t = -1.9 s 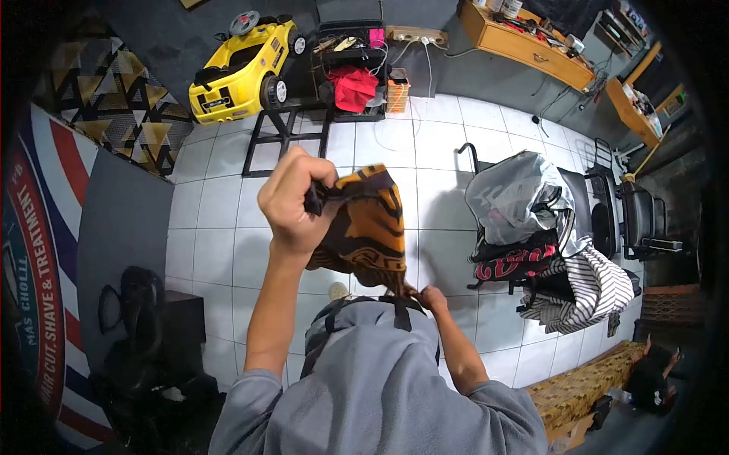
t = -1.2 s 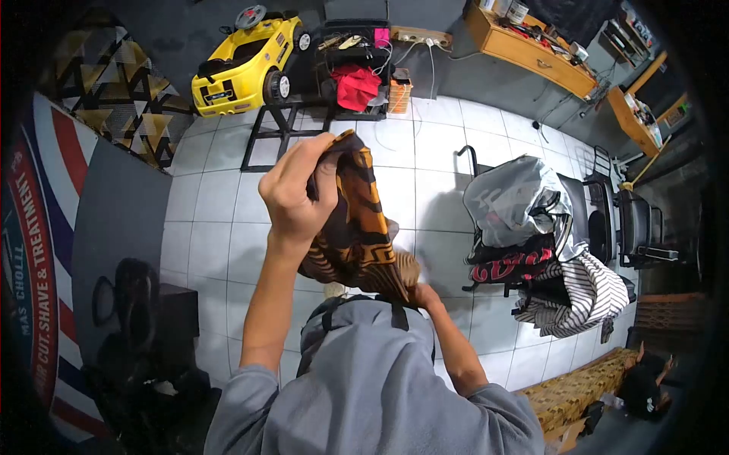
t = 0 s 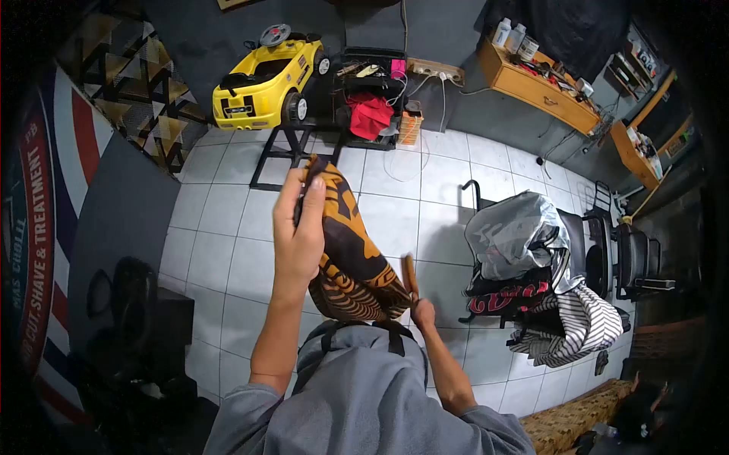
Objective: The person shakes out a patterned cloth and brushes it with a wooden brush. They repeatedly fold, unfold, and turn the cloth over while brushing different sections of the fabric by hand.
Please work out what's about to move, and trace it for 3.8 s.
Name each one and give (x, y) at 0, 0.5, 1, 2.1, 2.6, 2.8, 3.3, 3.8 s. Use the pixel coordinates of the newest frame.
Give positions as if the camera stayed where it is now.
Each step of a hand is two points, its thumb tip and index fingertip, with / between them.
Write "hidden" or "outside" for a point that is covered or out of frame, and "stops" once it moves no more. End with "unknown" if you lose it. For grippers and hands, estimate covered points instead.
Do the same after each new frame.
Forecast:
brown and gold patterned cloth: (351, 250) (347, 242) (304, 252) (281, 243) (324, 280) (330, 280) (347, 248) (361, 277)
wooden brush: (410, 279) (372, 283) (381, 236) (334, 223) (409, 221) (402, 245) (490, 199) (409, 299)
left hand: (319, 177)/(329, 189) (323, 166)/(332, 173) (247, 178)/(259, 174) (268, 223)/(276, 217) (297, 263)/(301, 243) (266, 248)/(278, 228) (254, 216)/(257, 186) (298, 315)/(302, 311)
right hand: (413, 293)/(416, 306) (369, 291)/(374, 293) (387, 271)/(382, 288) (304, 285)/(315, 271) (371, 283)/(389, 284) (418, 295)/(428, 288) (473, 256)/(478, 239) (428, 330)/(428, 328)

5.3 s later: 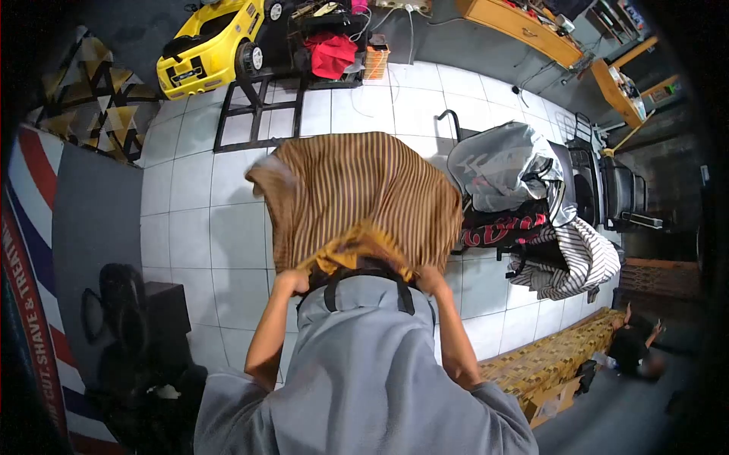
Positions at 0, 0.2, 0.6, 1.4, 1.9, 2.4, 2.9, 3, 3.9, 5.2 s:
brown and gold patterned cloth: (359, 210) (354, 227) (357, 212) (400, 237) (388, 229) (364, 225) (363, 233) (361, 240) (357, 241) (372, 234)
wooden brush: (390, 250) (386, 242) (478, 150) (476, 164) (474, 181) (411, 196) (408, 193) (398, 205) (424, 245) (506, 185)
left hand: (300, 286)/(302, 284) (291, 271)/(291, 269) (287, 201)/(274, 189) (374, 239)/(381, 236) (353, 215)/(352, 191) (379, 268)/(383, 231) (362, 252)/(357, 226) (351, 238)/(329, 212) (285, 239)/(290, 223) (270, 188)/(270, 162)
right hand: (419, 282)/(410, 271) (418, 269)/(409, 260) (432, 210)/(427, 199) (436, 230)/(434, 214) (425, 240)/(448, 220) (406, 242)/(410, 222) (388, 257)/(389, 246) (385, 266)/(384, 258) (438, 280)/(433, 268) (483, 222)/(486, 206)

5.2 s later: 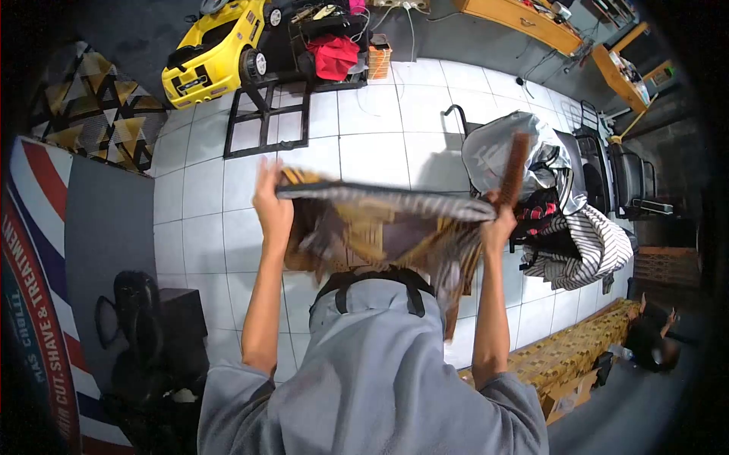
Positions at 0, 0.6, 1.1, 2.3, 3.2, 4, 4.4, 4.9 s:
brown and gold patterned cloth: (382, 227) (373, 207) (360, 237) (358, 208) (402, 211) (428, 192) (435, 186) (427, 177)
wooden brush: (513, 173) (424, 261) (490, 191) (411, 208) (510, 120) (592, 137) (641, 157) (558, 141)
left hand: (279, 186)/(278, 161) (302, 281)/(303, 278) (245, 209)/(236, 193) (341, 181)/(363, 175) (366, 199)/(376, 166) (326, 154)/(316, 127) (299, 126)/(307, 93) (316, 81)/(279, 34)
right hand: (491, 212)/(494, 196) (443, 284)/(439, 278) (479, 250)/(485, 238) (395, 292)/(394, 262) (465, 177)/(472, 173) (557, 166)/(560, 169) (587, 179)/(587, 180) (552, 207)/(566, 192)

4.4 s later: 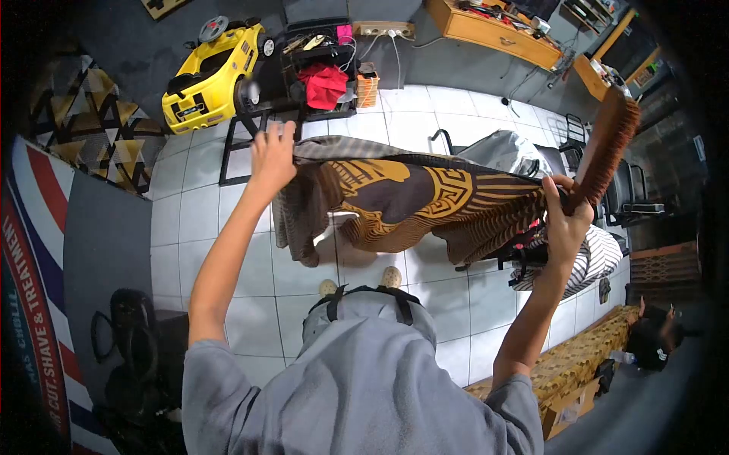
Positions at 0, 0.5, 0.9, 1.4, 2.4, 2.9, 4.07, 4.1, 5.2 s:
brown and gold patterned cloth: (404, 202) (393, 193) (387, 198) (346, 241) (360, 233) (379, 225) (384, 188) (381, 189) (232, 221)
wooden brush: (604, 150) (521, 150) (520, 164) (441, 274) (403, 211) (382, 218) (417, 218) (417, 206) (304, 173)
left hand: (285, 153)/(291, 123) (297, 112)/(265, 71) (259, 133)/(258, 113) (270, 285)/(268, 278) (364, 251)/(374, 244) (363, 207)/(365, 199) (342, 150)/(341, 146) (340, 154)/(340, 150) (257, 177)/(270, 190)
right hand: (550, 181)/(551, 182) (520, 213)/(533, 197) (536, 208)/(537, 189) (451, 310)/(455, 306) (390, 258)/(398, 260) (393, 263)/(399, 256) (424, 238)/(421, 249) (426, 231)/(421, 242) (295, 232)/(283, 224)

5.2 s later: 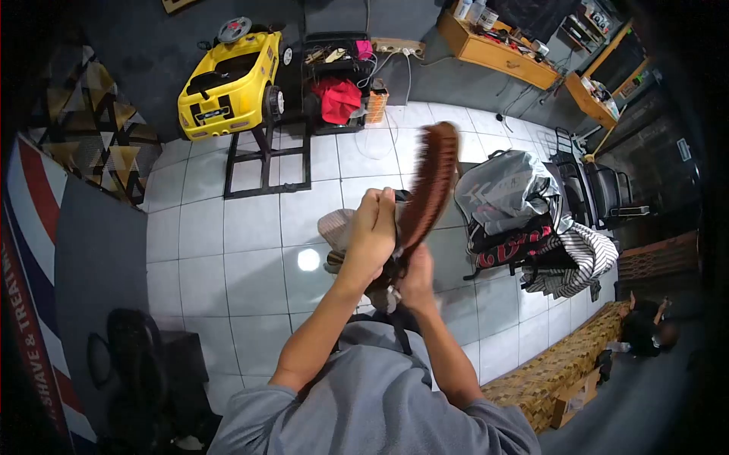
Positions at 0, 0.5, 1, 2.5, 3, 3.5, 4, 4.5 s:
brown and gold patterned cloth: (347, 237) (396, 241) (447, 237) (444, 248) (466, 246) (451, 247) (455, 228) (455, 222)
wooden brush: (427, 191) (419, 209) (413, 222) (533, 147) (542, 148) (455, 196) (425, 232) (412, 258)
left hand: (386, 192)/(393, 206) (378, 162)/(392, 172) (445, 188)/(454, 190) (391, 235)/(399, 224) (469, 239)/(462, 226) (471, 183)/(467, 190) (455, 169)/(455, 173) (447, 168)/(453, 160)
right hand: (422, 246)/(397, 239) (403, 296)/(408, 299) (422, 256)/(413, 251) (500, 219)/(508, 207) (505, 211)/(512, 204) (466, 233)/(446, 256) (443, 249)/(438, 265) (409, 266)/(414, 267)

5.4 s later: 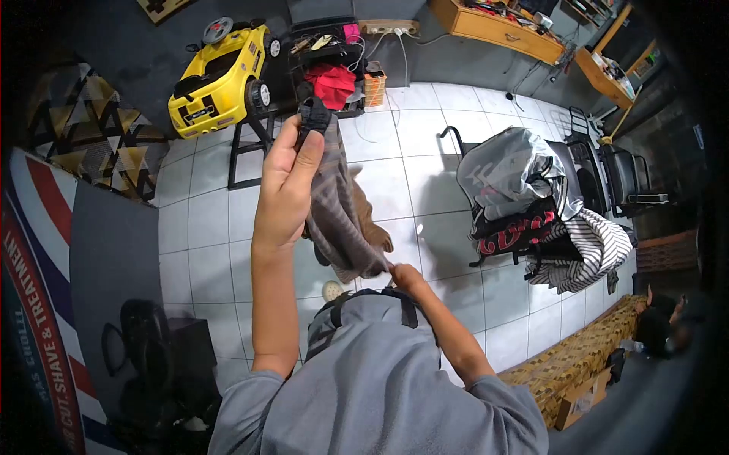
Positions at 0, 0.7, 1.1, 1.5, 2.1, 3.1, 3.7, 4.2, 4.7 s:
brown and gold patterned cloth: (339, 205) (348, 217) (364, 222) (374, 205) (373, 224) (363, 187) (366, 216) (354, 212) (340, 193)
wooden brush: hidden (369, 234) (401, 211) (370, 237) (420, 175) (372, 245) (413, 162) (406, 258) (364, 234)
left hand: (318, 133)/(329, 116) (348, 161)/(367, 148) (361, 187)/(360, 141) (379, 173)/(374, 129) (383, 199)/(384, 153) (386, 190)/(363, 114) (377, 165)/(360, 122) (346, 159)/(312, 112) (328, 134)/(292, 104)
right hand: (388, 268)/(392, 274) (377, 235)/(372, 254) (418, 234)/(409, 255) (380, 247)/(377, 255) (428, 223)/(415, 243) (379, 251)/(377, 267) (419, 213)/(405, 237) (407, 260)/(408, 273) (377, 255)/(374, 270)

